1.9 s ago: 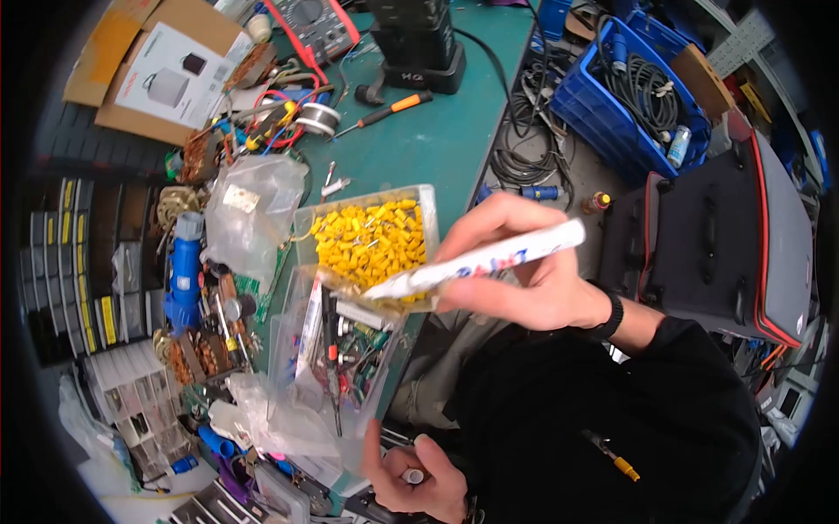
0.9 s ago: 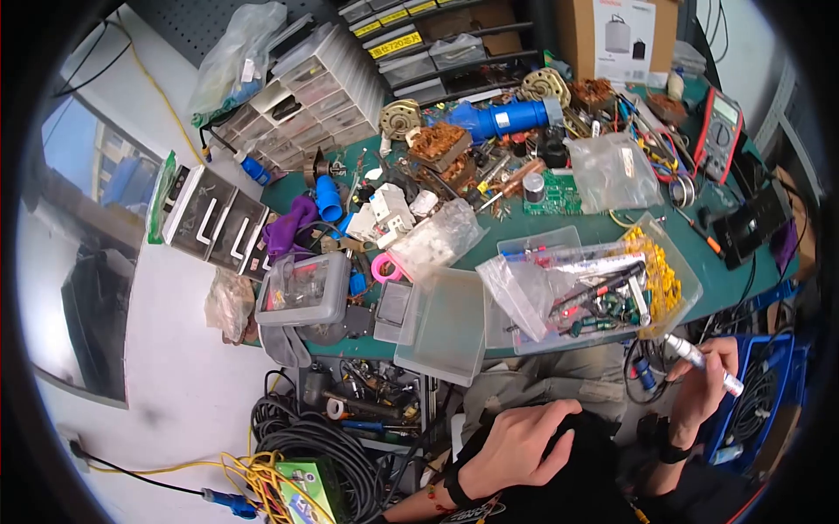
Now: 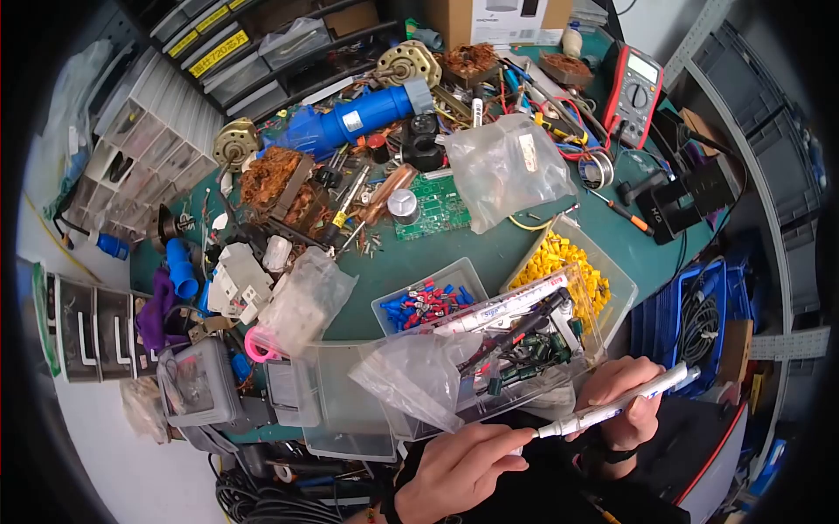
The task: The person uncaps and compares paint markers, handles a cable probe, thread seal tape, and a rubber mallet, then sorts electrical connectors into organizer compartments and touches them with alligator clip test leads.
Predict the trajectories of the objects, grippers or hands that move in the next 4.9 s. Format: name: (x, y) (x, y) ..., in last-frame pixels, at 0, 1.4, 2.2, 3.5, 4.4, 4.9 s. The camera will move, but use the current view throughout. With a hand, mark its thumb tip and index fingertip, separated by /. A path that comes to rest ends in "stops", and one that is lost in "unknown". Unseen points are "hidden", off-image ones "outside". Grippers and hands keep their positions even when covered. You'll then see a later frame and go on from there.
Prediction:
white paint marker: (616, 403) (684, 193) (616, 438) (632, 433) (632, 432) (669, 426)
white marker cap: (515, 451) (398, 480) hidden hidden hidden hidden
large plastic bag with label: (507, 170) (522, 248) (461, 314) (469, 317) (460, 316) (443, 305)
left hand: (529, 446)/(527, 418) (491, 476)/(403, 402) (428, 420)/(451, 415) (437, 443)/(441, 401) (418, 447)/(428, 411) (375, 456)/(417, 425)
right hand: (641, 408)/(598, 401) (619, 260)/(666, 227) (578, 443)/(555, 420) (591, 417)/(582, 405) (595, 423)/(587, 414) (687, 438)/(644, 405)

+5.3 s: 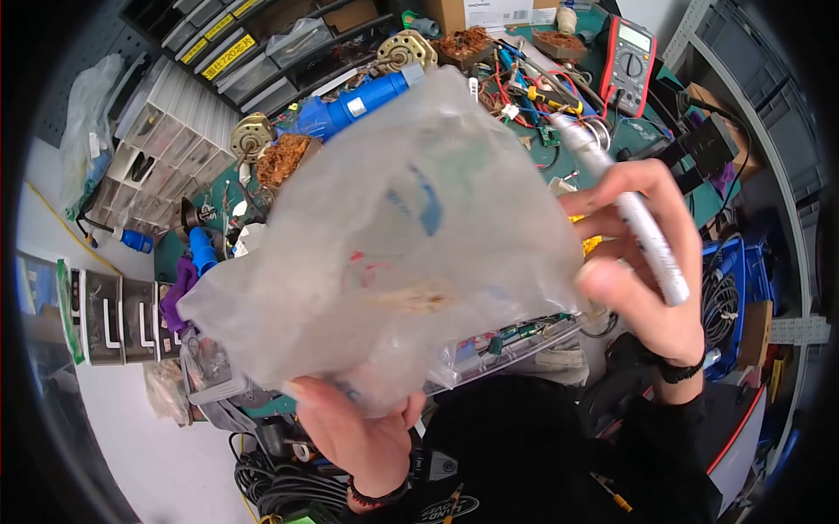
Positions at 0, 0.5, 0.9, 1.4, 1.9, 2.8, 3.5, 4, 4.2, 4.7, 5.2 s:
white paint marker: (627, 207) (654, 108) (644, 330) (601, 382) (593, 392) (543, 419) (555, 433) (505, 480) (513, 464) (602, 449) (624, 461)
white marker cap: hidden (383, 374) (436, 404) (493, 417) (491, 418) hidden hidden hidden hidden hidden hidden
large plastic bag with label: (400, 242) (488, 106) (497, 155) stops
left hand: (270, 377)/(302, 317) (384, 377)/(371, 300) (446, 403)/(438, 376) (503, 427)/(510, 384) (507, 436)/(502, 385) (541, 459)/(513, 401) (539, 438)/(513, 405) outside/(494, 503) (458, 506)/(526, 460) (554, 482)/(574, 388) (545, 424)/(574, 392)
right hand: (588, 275)/(602, 192) (621, 81)/(610, 76) (675, 330)/(658, 304) (653, 374)/(616, 362) (640, 391)/(611, 373) (560, 424)/(545, 399) (552, 452)/(561, 408) (548, 473)/(554, 429) (572, 474)/(559, 435) (636, 450)/(582, 445) (651, 480)/(599, 472)

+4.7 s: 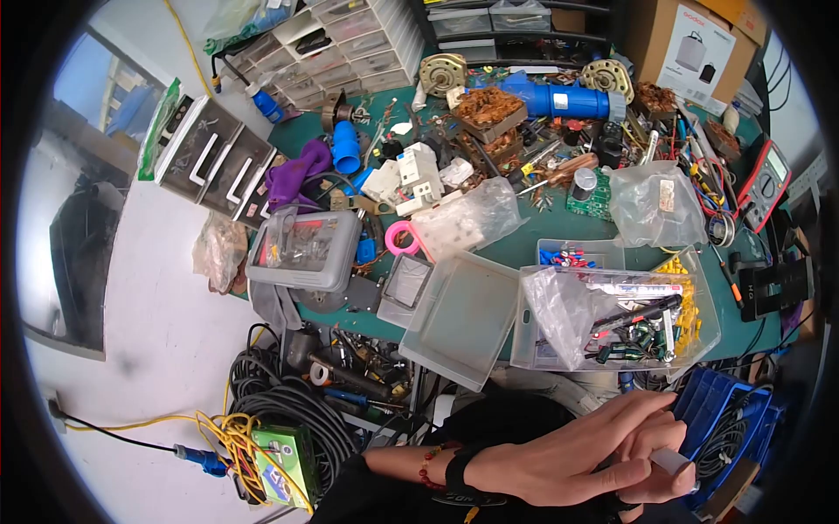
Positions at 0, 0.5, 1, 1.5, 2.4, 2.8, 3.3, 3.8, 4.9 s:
white paint marker: (669, 462) (685, 473) (707, 417) (694, 401) (757, 342) (776, 309) (770, 317) (749, 290) (587, 355)
white paint marker with stained barrel: (632, 287) (632, 287) (632, 287) (632, 287) (632, 287) (632, 287) (632, 287) (632, 287) (615, 308)
small clear zip bag: (561, 312) (561, 312) (561, 312) (570, 304) (697, 326) (705, 316) (692, 308) (545, 191) (527, 224)
left hand: (646, 469)/(666, 405) (644, 424)/(646, 420) (573, 368)/(589, 303) (527, 325)/(574, 302) (636, 363)/(641, 267) (668, 368)/(667, 344) (649, 353)/(648, 325) (494, 241)/(484, 195) (490, 271)/(470, 226)
right hand: (690, 472)/(641, 463) (711, 482)/(653, 486) (687, 418)/(702, 385) (666, 372)/(682, 372) (746, 313)/(722, 329) (769, 283)/(748, 289) (750, 279)/(742, 278) (745, 297)/(721, 243) (646, 313)/(645, 291)

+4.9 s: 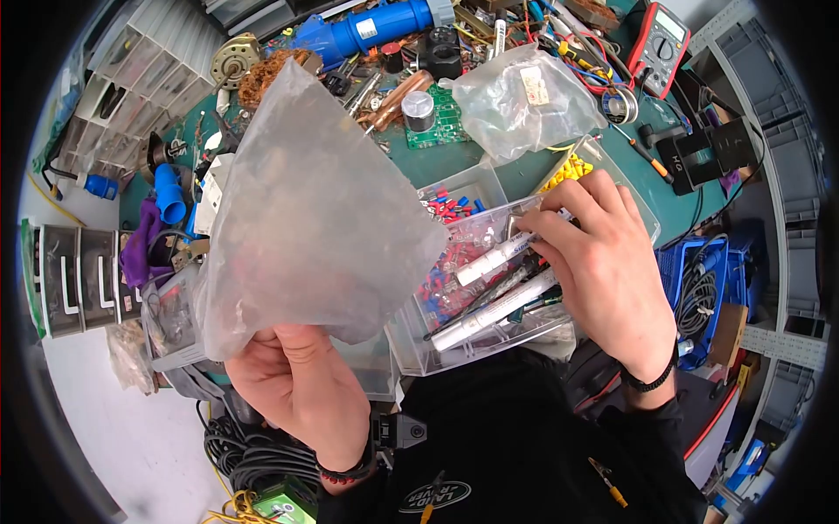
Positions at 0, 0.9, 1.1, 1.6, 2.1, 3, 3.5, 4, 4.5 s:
white paint marker with stained barrel: (511, 249) (517, 248) (551, 252) (690, 197) (670, 225) (659, 233) (659, 240) (657, 245) (652, 245)
small clear zip bag: (315, 223) (322, 232) (316, 235) (407, 279) (512, 292) (511, 251) (535, 247) stops
left hand: (287, 319)/(246, 265) (277, 321)/(259, 274) (281, 334)/(258, 281) (365, 354)/(299, 297) (473, 357)/(496, 327) (486, 285)/(486, 260) (591, 270)/(603, 242) (600, 272)/(599, 244) (595, 270)/(599, 252)
right hand: (554, 248)/(541, 222) (545, 270)/(537, 237) (571, 268)/(570, 233) (689, 235)/(692, 199) (671, 249)/(674, 222) (661, 254)/(665, 226) (662, 260)/(665, 234) (661, 260)/(665, 237) (656, 260)/(658, 238)

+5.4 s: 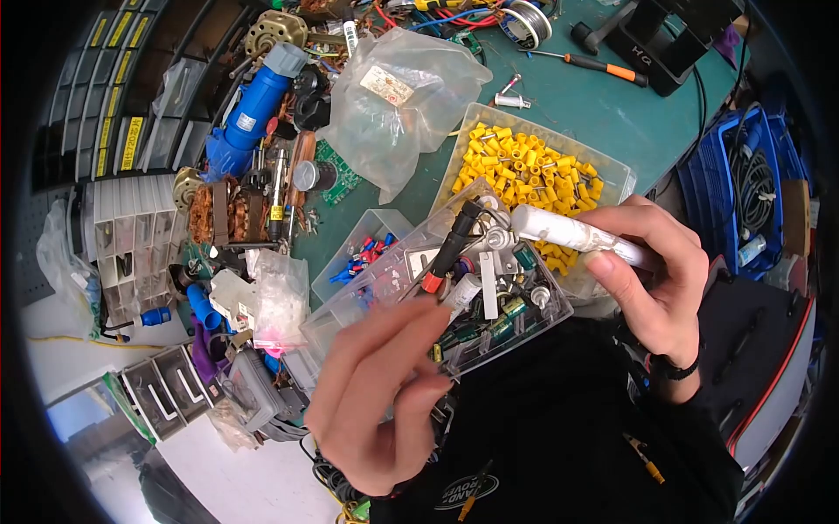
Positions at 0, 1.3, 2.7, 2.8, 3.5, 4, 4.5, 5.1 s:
white paint marker with stained barrel: (583, 237) (586, 314) (607, 357) (620, 361) (647, 400) (706, 471) (701, 349) (695, 352)
left hand: (452, 360)/(433, 316) (377, 389)/(332, 369) (549, 406)/(507, 363) (558, 400)/(519, 365) (576, 424)/(557, 411) (615, 495)/(607, 486) (573, 431)/(560, 393) (585, 414)/(588, 449)
right hand: (588, 260)/(588, 225) (597, 348)/(611, 303) (742, 291)/(690, 347) (759, 277)/(700, 359) (722, 429)/(684, 438) unknown

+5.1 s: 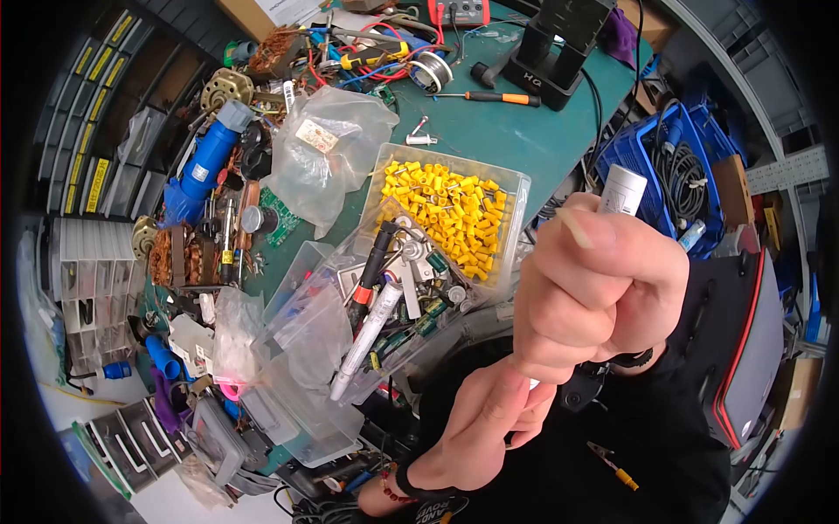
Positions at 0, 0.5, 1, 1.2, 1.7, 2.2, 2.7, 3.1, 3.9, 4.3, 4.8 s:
white paint marker with stained barrel: (583, 275) (603, 272) (594, 321) (539, 320) (492, 356) (494, 362) (482, 446) (489, 438) (503, 423) (480, 417) (468, 425)
translucent plastic box lid: (308, 419) (308, 419) (308, 419) (308, 419) (308, 419) (308, 419) (308, 419) (308, 419) (308, 419) (351, 419) (379, 421)
left hand: (503, 362)/(532, 412) (517, 361)/(539, 429) (503, 380)/(506, 364) (444, 368)/(441, 339) (418, 379)/(401, 350) (430, 364)/(429, 350) (435, 413)/(412, 459) (437, 410)/(436, 437) (505, 439)/(472, 449) (361, 415)/(339, 417) (358, 428)/(355, 427)
right hand: (570, 213)/(617, 283) (642, 220)/(644, 287) (671, 279)/(615, 309) (574, 332)/(553, 286) (551, 350)/(539, 298) (530, 382)/(528, 346) (516, 460)/(522, 443) (515, 460)/(540, 429) (536, 415)/(538, 398) (494, 424)/(498, 410) (480, 432)/(484, 420)

